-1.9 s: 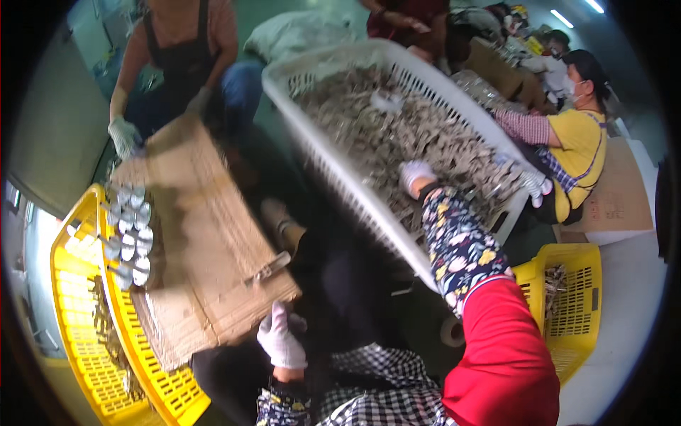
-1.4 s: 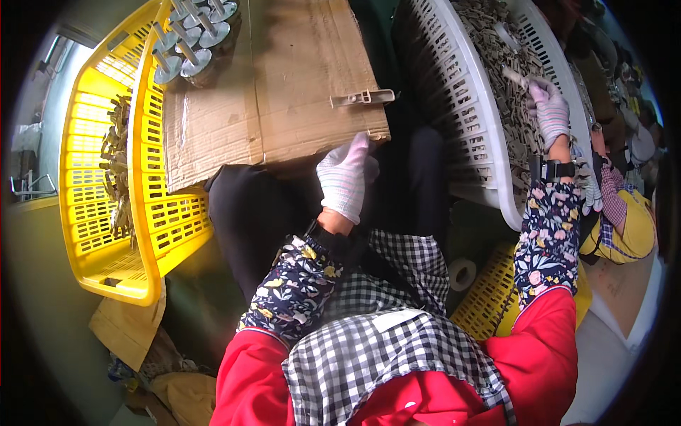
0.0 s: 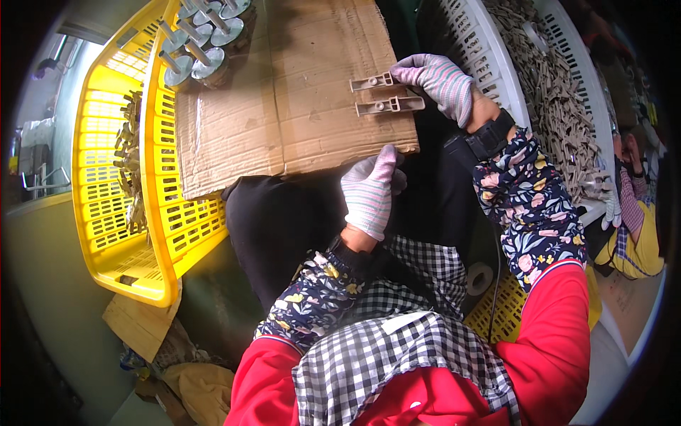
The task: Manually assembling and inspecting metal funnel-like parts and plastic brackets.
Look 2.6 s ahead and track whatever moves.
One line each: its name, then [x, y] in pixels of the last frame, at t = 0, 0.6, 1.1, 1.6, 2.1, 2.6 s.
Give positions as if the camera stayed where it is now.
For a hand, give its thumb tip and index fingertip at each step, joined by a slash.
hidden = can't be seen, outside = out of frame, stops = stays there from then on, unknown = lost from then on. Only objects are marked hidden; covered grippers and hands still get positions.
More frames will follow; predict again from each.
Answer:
beige plastic bracket: [377, 81] [412, 65] [392, 66] stops
beige plastic bracket: hidden hidden hidden [456, 24] [390, 19] [379, 47]
left hand: [392, 147]/[401, 162] [391, 132]/[397, 142] [399, 143]/[404, 157] [396, 145]/[403, 160] [396, 144]/[403, 157] [399, 142]/[407, 156]
right hand: [393, 70]/[392, 71] [400, 68]/[410, 64] [536, 115]/[534, 102] [474, 29]/[466, 23] [420, 29]/[407, 23] [396, 44]/[393, 45]

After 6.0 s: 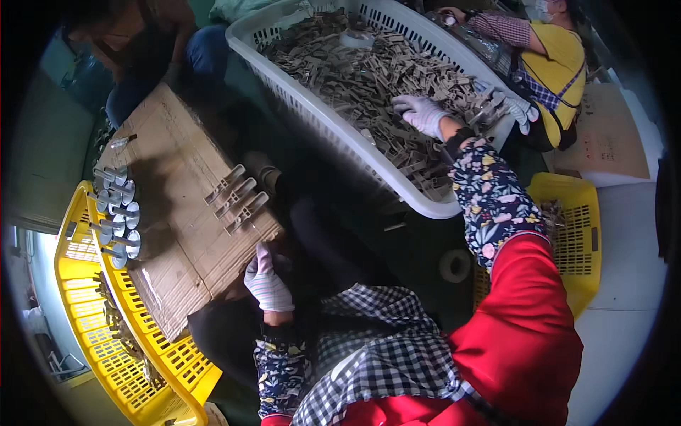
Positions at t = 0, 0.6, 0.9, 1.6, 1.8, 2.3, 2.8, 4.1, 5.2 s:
beige plastic bracket: hidden hidden [322, 101] [243, 161] [243, 160] [253, 150] [248, 152] stops
beige plastic bracket: hidden hidden hidden hidden hidden hidden hidden [243, 136] [227, 150]
left hand: [264, 242]/[277, 246] [287, 236]/[301, 240] [281, 241]/[296, 244] [281, 238]/[297, 243] [282, 236]/[299, 241] [285, 229]/[299, 234] [283, 219]/[297, 226] [282, 234]/[298, 237] [275, 227]/[292, 231]
right hand: [409, 114]/[398, 100] [424, 117]/[418, 106] [338, 94]/[334, 89] [250, 150]/[250, 148] [250, 149]/[252, 147] [254, 145]/[256, 137] [355, 58]/[358, 57] [240, 127]/[244, 125] [228, 131]/[241, 117]

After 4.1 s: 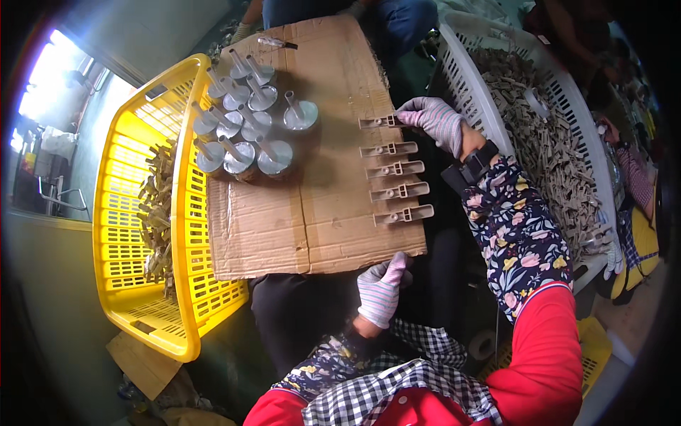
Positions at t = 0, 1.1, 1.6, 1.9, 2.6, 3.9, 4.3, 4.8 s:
beige plastic bracket: [384, 121] [360, 126] [381, 124] stops
left hand: [403, 255]/[410, 261] [397, 243]/[406, 253] [419, 240]/[423, 253] [410, 245]/[415, 261] [399, 257]/[405, 262] stops
right hand: [396, 115]/[398, 114] [384, 112]/[395, 103] [585, 163]/[582, 162] [542, 160]/[536, 150] [569, 188]/[572, 181] [383, 96]/[384, 98] [383, 96]/[381, 97] [381, 101]/[393, 95]

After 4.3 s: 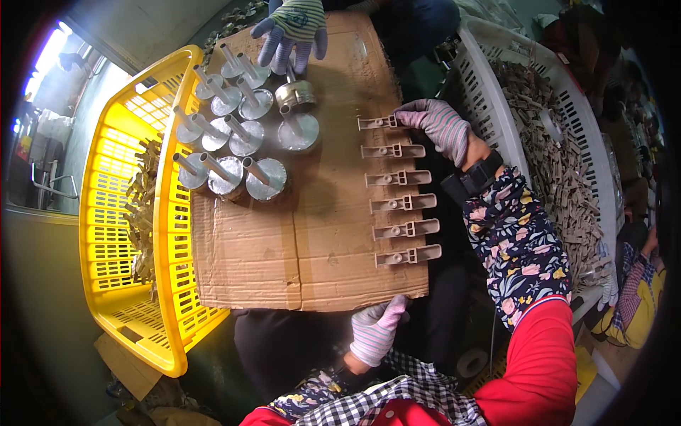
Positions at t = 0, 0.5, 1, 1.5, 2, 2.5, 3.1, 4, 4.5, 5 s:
beige plastic bracket: [384, 122] [382, 128] [365, 146] [344, 169] stops
metal funnel-like part: [295, 95] [295, 95] [295, 109] [268, 171] [227, 220] stops
metal funnel-like part: hidden hidden hidden [246, 101] [246, 101] [275, 72] [304, 307] [344, 249] [341, 263] [346, 268]
left hand: [401, 299]/[406, 300] [402, 302]/[408, 304] [399, 312]/[406, 323] [402, 302]/[408, 298] [391, 298]/[401, 307] [389, 309]/[400, 319] [362, 289]/[363, 275] [380, 295]/[390, 306] [376, 297]/[387, 303] [323, 275]/[327, 264]
right hand: [398, 116]/[395, 116] [396, 121]/[408, 114] [289, 114]/[297, 95] [266, 157]/[268, 148] [249, 176]/[259, 142] [267, 77]/[278, 69] [327, 308]/[292, 270] [375, 263]/[350, 223] [382, 274]/[342, 238] [365, 265]/[341, 234]

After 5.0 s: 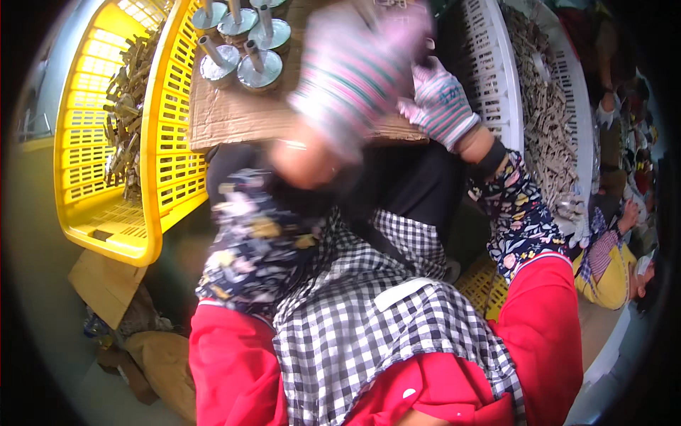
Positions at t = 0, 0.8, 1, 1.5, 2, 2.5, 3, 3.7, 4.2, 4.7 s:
metal funnel-like part: [388, 90] [398, 97] [392, 85] [392, 92] [402, 69] [395, 78] [401, 50] [402, 77] [393, 73] [398, 67]
left hand: [369, 89]/[370, 83] [399, 124]/[383, 78] [404, 116]/[378, 80] [378, 123]/[356, 76] [398, 74]/[376, 60] [388, 32]/[378, 62] outside [408, 48]/[390, 53] [362, 3]/[373, 34] [390, 38]/[371, 49]
right hand: [395, 102]/[383, 62] [401, 85]/[397, 79] [400, 110]/[401, 65] [404, 121]/[402, 65] [410, 88]/[403, 57] [398, 106]/[400, 38] [416, 88]/[410, 10] [408, 103]/[412, 46] [404, 99]/[406, 54] [403, 92]/[400, 51]

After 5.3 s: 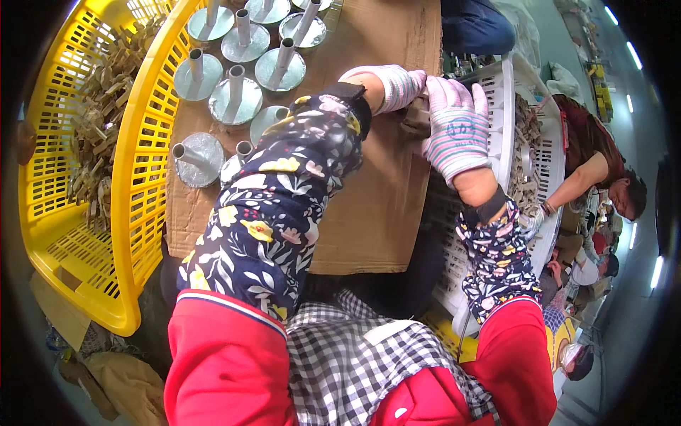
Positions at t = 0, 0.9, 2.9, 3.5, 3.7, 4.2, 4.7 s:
metal funnel-like part: [417, 115] [436, 68] hidden hidden hidden hidden hidden
left hand: [421, 75]/[404, 98] [435, 52]/[421, 59] [442, 87]/[420, 95] [448, 28]/[436, 31] [456, 52]/[434, 55] [427, 113]/[408, 119] [458, 45]/[429, 55]
right hand: [421, 135]/[433, 82] [452, 101]/[456, 59] [456, 134]/[457, 115] [449, 58]/[449, 47] [448, 92]/[446, 75] [433, 166]/[448, 119] [459, 98]/[457, 61]

